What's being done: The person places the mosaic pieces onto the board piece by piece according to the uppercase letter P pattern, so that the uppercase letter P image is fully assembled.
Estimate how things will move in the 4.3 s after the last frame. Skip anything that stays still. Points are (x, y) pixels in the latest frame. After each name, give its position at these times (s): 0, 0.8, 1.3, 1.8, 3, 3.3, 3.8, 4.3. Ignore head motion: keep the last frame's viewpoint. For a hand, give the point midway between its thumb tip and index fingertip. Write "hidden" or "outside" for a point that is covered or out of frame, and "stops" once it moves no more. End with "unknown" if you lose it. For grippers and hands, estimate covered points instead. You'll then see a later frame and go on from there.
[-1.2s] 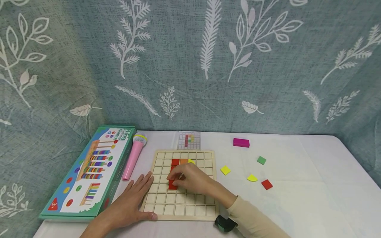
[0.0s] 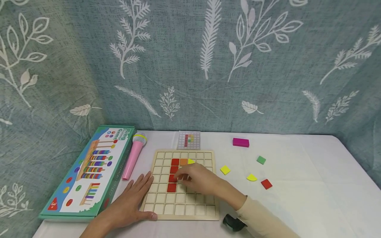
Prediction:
red square tile: (267, 184) (266, 183) (266, 182) (271, 185) (222, 186) (209, 188) (189, 190) (171, 197)
right hand: (171, 178) (225, 172) (248, 178) (255, 181) (211, 180) (198, 182) (179, 184) (161, 191)

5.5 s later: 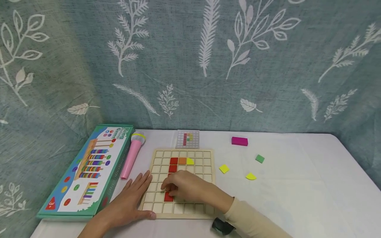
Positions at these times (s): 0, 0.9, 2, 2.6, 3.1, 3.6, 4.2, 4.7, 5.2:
green square tile: (260, 159) (260, 159) (261, 158) (251, 159) (229, 161) (207, 167) (184, 175) (180, 177) (180, 177)
right hand: (160, 190) (215, 163) (248, 156) (238, 154) (218, 155) (196, 160) (176, 168) (170, 171) unknown

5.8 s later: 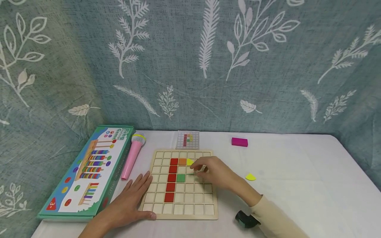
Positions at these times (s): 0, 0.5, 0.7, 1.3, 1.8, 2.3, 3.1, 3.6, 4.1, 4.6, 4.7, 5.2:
yellow quarter-circle tile: (251, 177) (250, 177) (250, 177) (249, 176) (246, 175) (234, 174) (200, 176) (190, 179) stops
right hand: (186, 170) (217, 168) (227, 169) (239, 174) (234, 173) (225, 169) (191, 171) (180, 174) (179, 173) (183, 170) (186, 168) (211, 165)

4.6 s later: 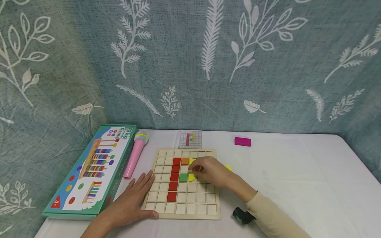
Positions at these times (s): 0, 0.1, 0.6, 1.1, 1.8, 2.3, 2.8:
yellow square tile: (229, 168) (228, 168) (226, 168) (226, 169) (209, 168) (194, 169) (191, 170)
right hand: (184, 170) (188, 168) (213, 165) (216, 167) (198, 163) (184, 164) (182, 166)

